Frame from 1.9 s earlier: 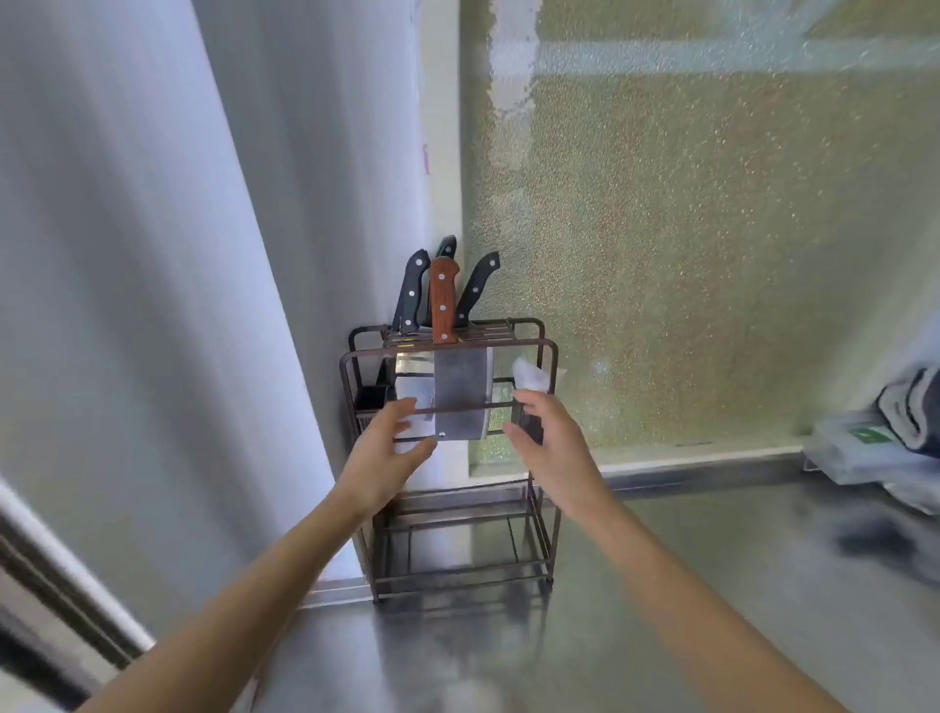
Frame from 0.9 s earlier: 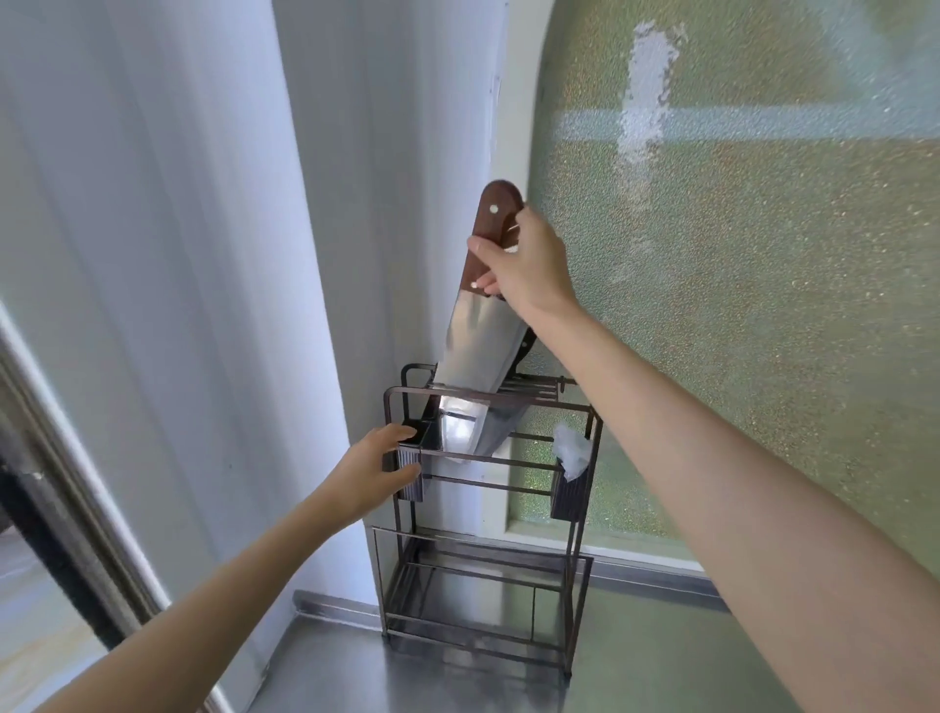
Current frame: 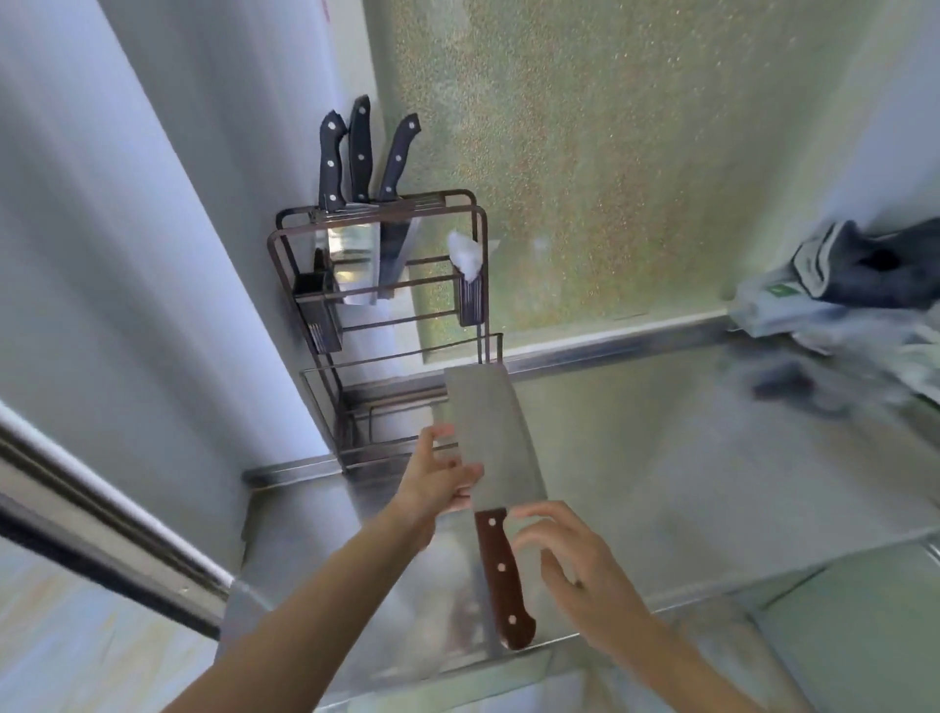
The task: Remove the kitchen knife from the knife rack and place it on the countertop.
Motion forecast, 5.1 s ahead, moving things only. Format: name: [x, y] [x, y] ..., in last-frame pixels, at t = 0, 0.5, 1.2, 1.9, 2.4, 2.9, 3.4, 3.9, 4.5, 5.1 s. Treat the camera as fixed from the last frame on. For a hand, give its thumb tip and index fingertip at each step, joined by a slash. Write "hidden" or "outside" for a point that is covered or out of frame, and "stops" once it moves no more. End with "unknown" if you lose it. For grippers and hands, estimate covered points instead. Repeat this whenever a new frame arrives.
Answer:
brown-handled cleaver: [496, 482] [590, 494] [586, 498] [580, 482] stops
black-handled cleaver: [344, 223] [344, 223] [344, 223] [344, 223] [344, 223] [339, 205] [327, 161] [350, 38] [618, 248] [661, 423]
left hand: [481, 472]/[463, 437] [588, 483]/[563, 464] [555, 561]/[530, 508] [538, 498]/[514, 471] [376, 286]/[356, 267] [326, 232]/[302, 209] [315, 210]/[301, 195] [302, 95]/[349, 126] [579, 229]/[580, 234] [639, 402]/[639, 409]
right hand: [540, 545]/[508, 544] [587, 540]/[592, 532] [591, 525]/[595, 523] [574, 491]/[583, 474] [438, 253]/[437, 238] [310, 149]/[341, 163] [293, 70]/[321, 93] outside [693, 288]/[715, 263] [683, 459]/[677, 458]

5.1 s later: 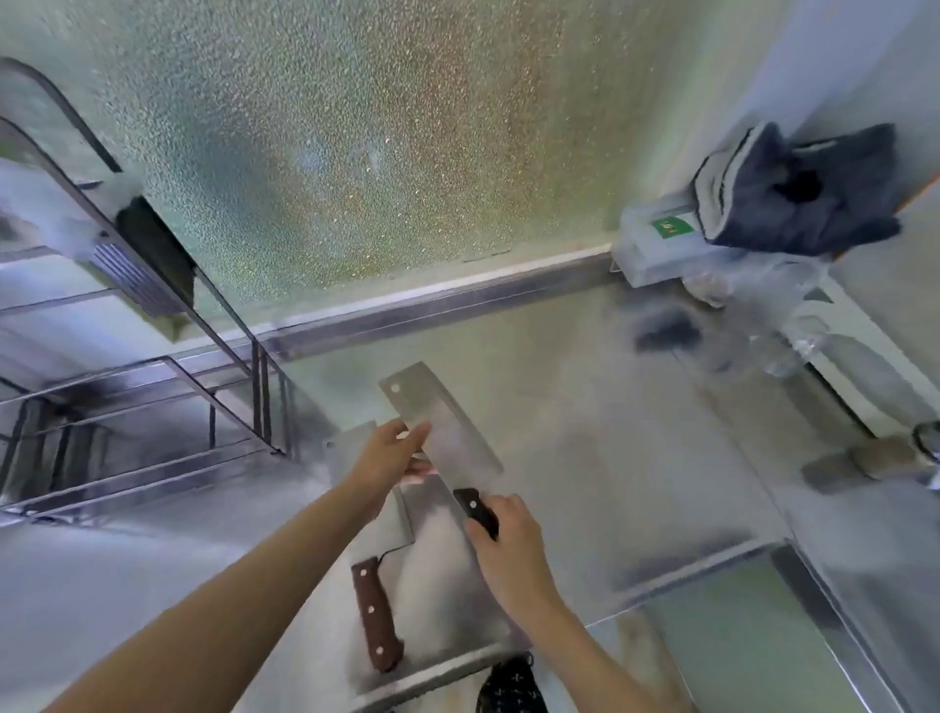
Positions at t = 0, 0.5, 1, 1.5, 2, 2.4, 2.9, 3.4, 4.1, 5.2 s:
black-handled cleaver: [458, 453] [465, 475] [458, 481] [457, 480] [459, 487] stops
black-handled cleaver with yellow sticker: outside outside outside outside outside outside outside outside outside [618, 440]
left hand: [430, 424]/[432, 432] [397, 522]/[366, 490] [388, 530]/[370, 499] [390, 532]/[372, 502] [238, 474]/[219, 439] outside outside outside outside [565, 458]/[546, 412]
right hand: [472, 513]/[469, 507] [465, 522]/[467, 517] [443, 529]/[455, 524] [435, 532]/[460, 520] [348, 426]/[342, 390] outside outside outside unknown

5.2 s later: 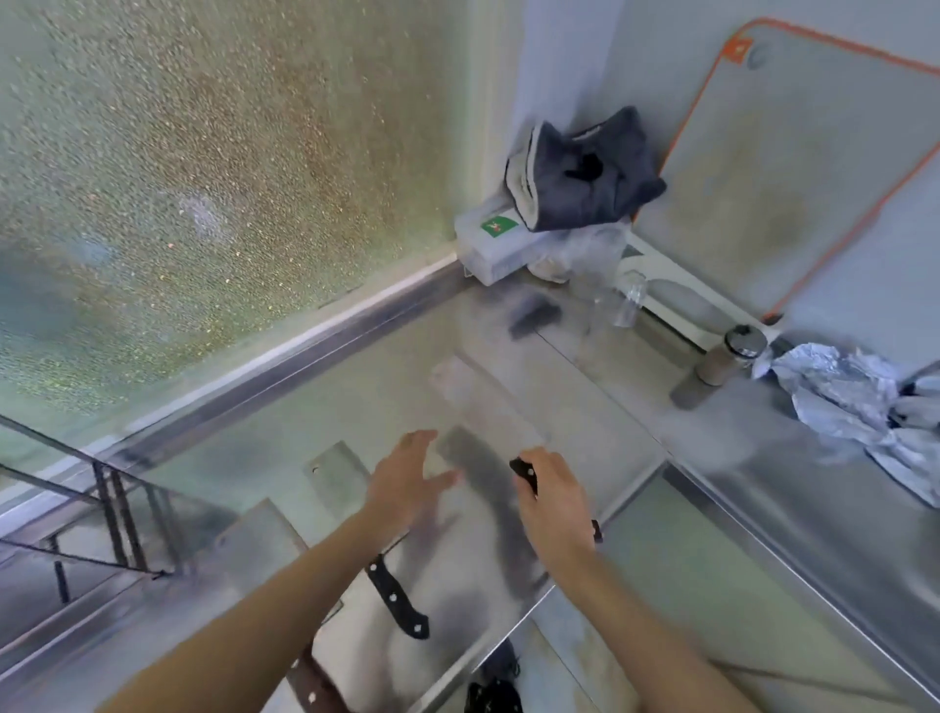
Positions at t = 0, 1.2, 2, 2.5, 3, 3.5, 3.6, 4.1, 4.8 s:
black-handled cleaver with yellow sticker: [502, 434] [462, 462] [458, 454] stops
left hand: [461, 467]/[435, 430] [474, 556]/[443, 481] [294, 489]/[275, 443] outside outside outside outside outside outside
right hand: [521, 470]/[521, 464] [463, 501]/[467, 490] [304, 454]/[304, 425] outside outside outside outside unknown

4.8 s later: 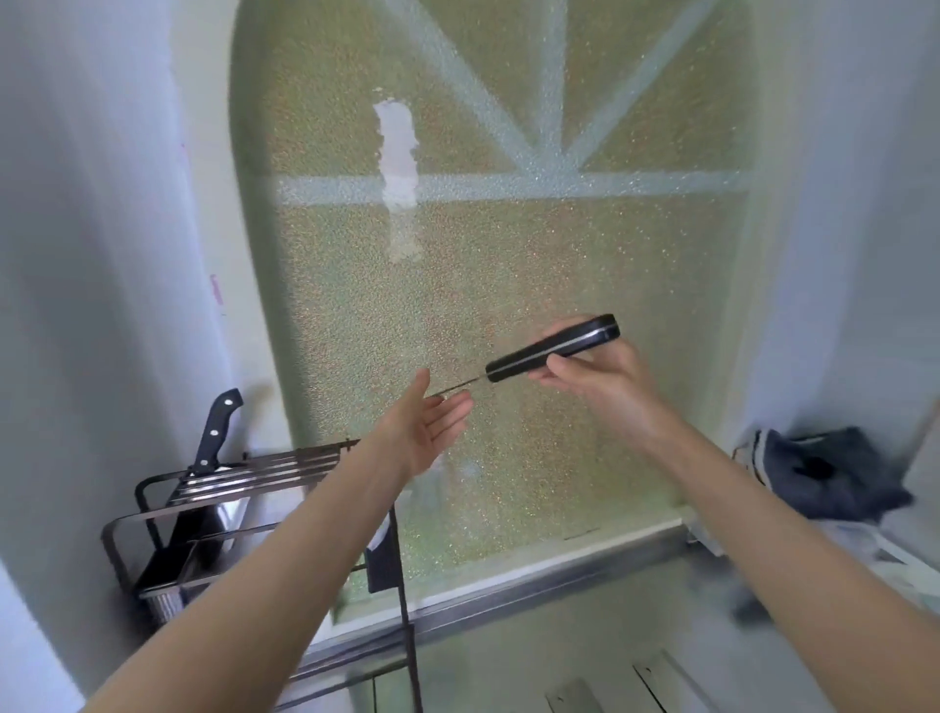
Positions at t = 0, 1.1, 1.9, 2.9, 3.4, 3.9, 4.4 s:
black-handled narrow kitchen knife: [492, 375] [772, 679] outside outside outside stops
left hand: [433, 370]/[451, 398] [772, 658]/[749, 644] outside outside outside [574, 666]/[544, 613] [234, 547]/[208, 500]
right hand: [539, 368]/[537, 344] outside outside outside outside [617, 629]/[603, 601] [305, 471]/[304, 437]

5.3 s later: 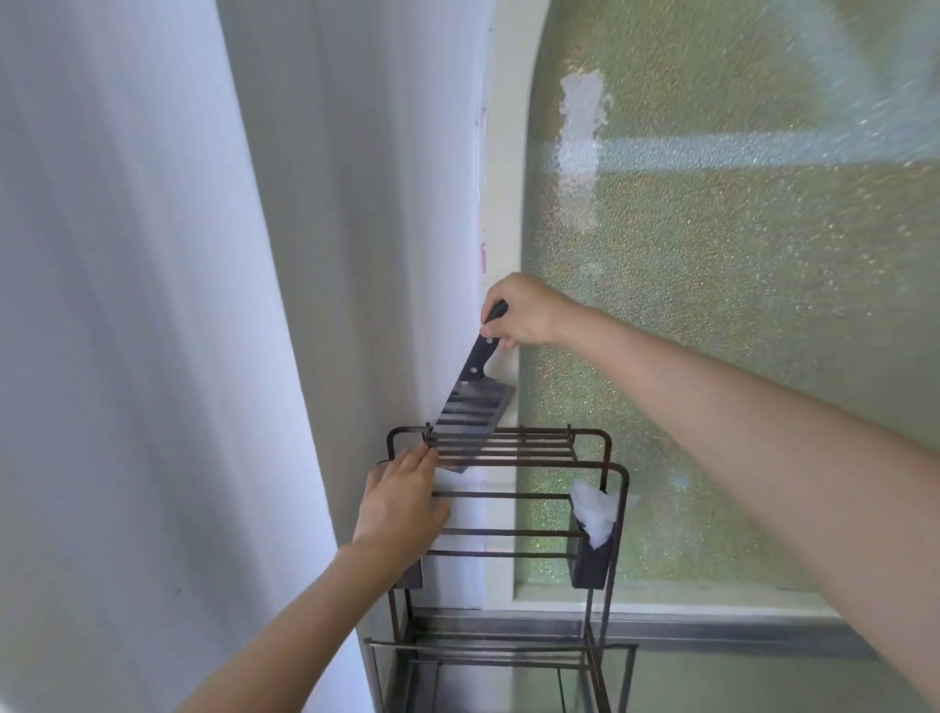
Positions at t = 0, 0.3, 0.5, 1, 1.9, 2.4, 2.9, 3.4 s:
black-handled small cleaver: [474, 390] [534, 332] [590, 313] [871, 431] outside outside outside outside
left hand: [442, 487]/[434, 436] [441, 450]/[440, 454] [531, 341]/[555, 378] [804, 430]/[833, 423] outside outside outside outside
right hand: [483, 332]/[482, 327] [575, 257]/[568, 252] [673, 248]/[665, 239] outside outside outside outside outside

